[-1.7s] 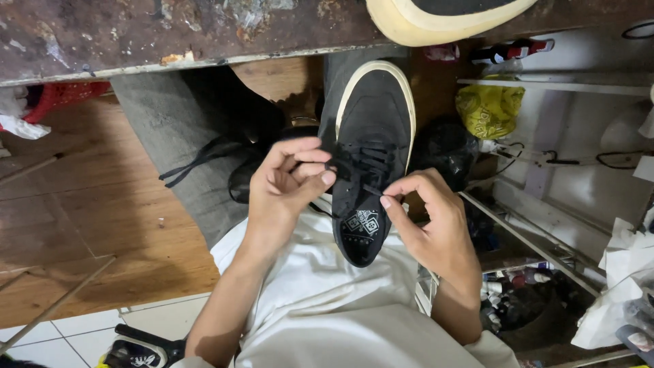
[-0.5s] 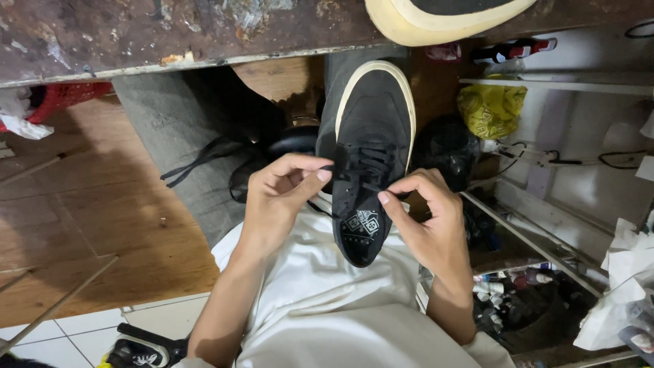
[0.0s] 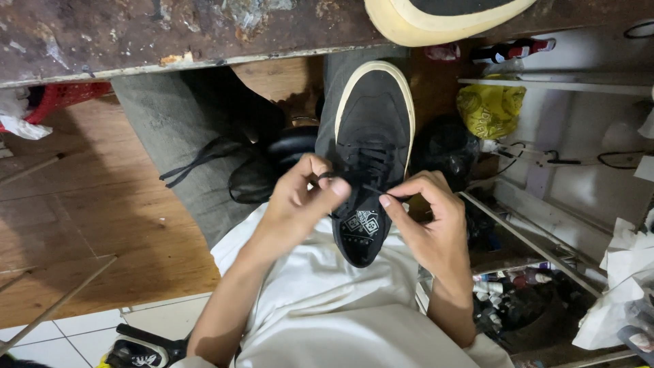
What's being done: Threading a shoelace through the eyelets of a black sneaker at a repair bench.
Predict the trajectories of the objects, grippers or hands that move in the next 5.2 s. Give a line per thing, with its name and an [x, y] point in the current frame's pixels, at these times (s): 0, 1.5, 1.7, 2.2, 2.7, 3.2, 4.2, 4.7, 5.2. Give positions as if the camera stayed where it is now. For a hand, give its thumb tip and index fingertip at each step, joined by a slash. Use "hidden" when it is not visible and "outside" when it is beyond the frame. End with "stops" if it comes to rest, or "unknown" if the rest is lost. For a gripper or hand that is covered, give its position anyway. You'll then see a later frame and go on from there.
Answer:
black sneaker with cream sole: [370, 158] [371, 158] [371, 158] [368, 160] [369, 161] [370, 157] [371, 179] [379, 177] [383, 168]
black shoelace: [368, 174] [370, 173] [370, 174] [369, 171] [377, 179] [377, 171] [378, 184] [387, 184] [385, 180]
left hand: [344, 184]/[328, 187] [357, 205]/[357, 209] [360, 209]/[360, 210] [360, 208]/[355, 218] [369, 211]/[366, 196] [373, 182]/[366, 198] [377, 201]/[368, 213] [372, 195]/[372, 205] [370, 185]/[373, 197]
right hand: [384, 195]/[389, 195] [389, 193]/[387, 190] [383, 193]/[382, 186] [376, 189]/[375, 193] [405, 191]/[400, 190] [384, 198]/[391, 182] [397, 199]/[403, 205] [425, 194]/[414, 190] [432, 158]/[425, 159]

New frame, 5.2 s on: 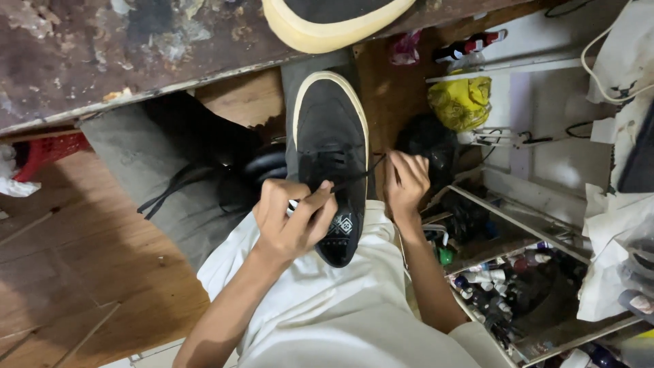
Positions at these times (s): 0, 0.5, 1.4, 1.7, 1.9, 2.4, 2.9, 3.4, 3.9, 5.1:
black shoelace: [345, 179] [348, 180] [352, 180] [352, 174] [355, 173] [345, 177] [343, 177] [341, 175] [341, 179] [325, 224]
left hand: [322, 183]/[326, 194] [323, 183]/[332, 191] [324, 181]/[337, 187] [340, 188]/[329, 179] [345, 201]/[342, 202] [340, 196]/[343, 192] [344, 198]/[346, 194] [345, 197]/[343, 195] [310, 233]/[314, 225] [177, 339]/[182, 341]
right hand: [393, 153]/[386, 155] [393, 152]/[390, 152] [411, 164]/[408, 160] [396, 187]/[393, 183] [414, 174]/[422, 167] [360, 186]/[368, 183] [352, 188]/[357, 185] [347, 193]/[353, 183] [357, 191]/[360, 190] [351, 192]/[355, 188]

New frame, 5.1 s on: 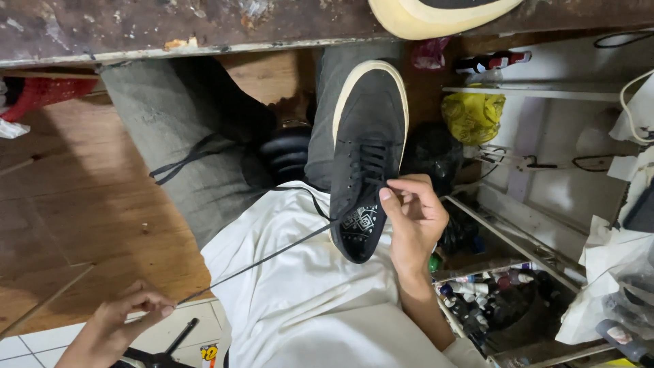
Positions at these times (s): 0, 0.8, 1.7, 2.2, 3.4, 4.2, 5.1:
black sneaker with cream sole: [368, 158] [362, 160] [365, 154] [354, 154] [327, 166] [319, 169] [299, 182]
black shoelace: [342, 217] [356, 190] [343, 184] [314, 185] [305, 190] [280, 199] [249, 205]
left hand: [169, 312]/[174, 316] [322, 225]/[321, 217] [278, 197]/[283, 205] [241, 197]/[248, 197] [269, 216]/[269, 203] [188, 216]/[192, 200] [96, 249]/[106, 241]
right hand: [382, 190]/[387, 186] [378, 206]/[370, 204] [347, 190]/[351, 179] [329, 180]/[331, 183] [329, 188]/[327, 197] [325, 188]/[329, 193] [312, 180]/[317, 186]

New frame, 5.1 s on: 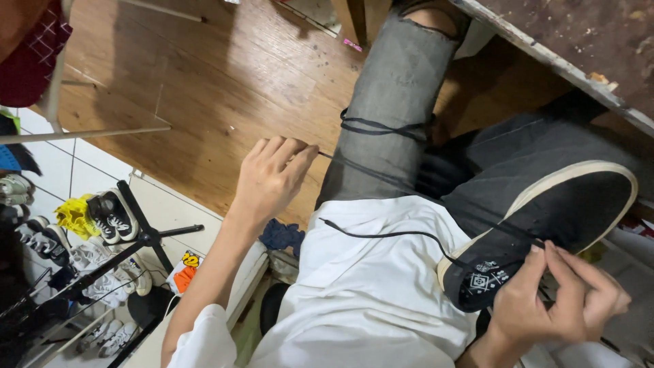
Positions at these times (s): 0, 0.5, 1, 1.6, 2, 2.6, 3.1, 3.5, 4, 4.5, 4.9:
black sneaker with cream sole: [531, 230] [550, 228] [569, 234] [572, 233] [566, 234] [580, 239] [577, 238] [580, 239] [597, 243] stops
black shoelace: [480, 218] [535, 203] [559, 226] [556, 230] [554, 236] [566, 238] [547, 243] [505, 254] [514, 252] [565, 261] [564, 257]
left hand: [304, 150]/[314, 150] [414, 221]/[417, 209] [531, 234]/[528, 226] [537, 237]/[539, 237] [530, 253]/[521, 239] [535, 274]/[553, 254] [525, 262]/[514, 248] [525, 263]/[507, 244] [539, 248]/[552, 248] [551, 237]/[554, 243] [541, 238]/[540, 257]
right hand: [556, 240]/[547, 246] [555, 220]/[569, 225] [554, 264]/[561, 263] [537, 255]/[543, 253] [537, 256]/[544, 259] [554, 267]/[556, 270] [559, 313]/[558, 314] [538, 344]/[534, 342] [532, 306]/[538, 302] [546, 279]/[566, 277] [548, 282]/[552, 286]

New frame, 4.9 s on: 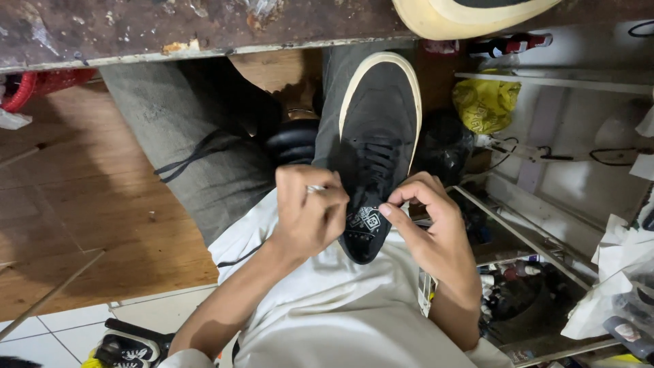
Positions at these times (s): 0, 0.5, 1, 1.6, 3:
black shoelace: [372, 179] [372, 177] [369, 179] [375, 180] [377, 197]
left hand: [335, 182]/[343, 201] [340, 174]/[348, 177] [334, 176]/[346, 176] [346, 210]/[347, 207] [341, 218]/[347, 164]
right hand: [383, 205]/[389, 206] [391, 206]/[395, 208] [389, 206]/[395, 207] [393, 204]/[395, 202] [453, 232]/[455, 230]

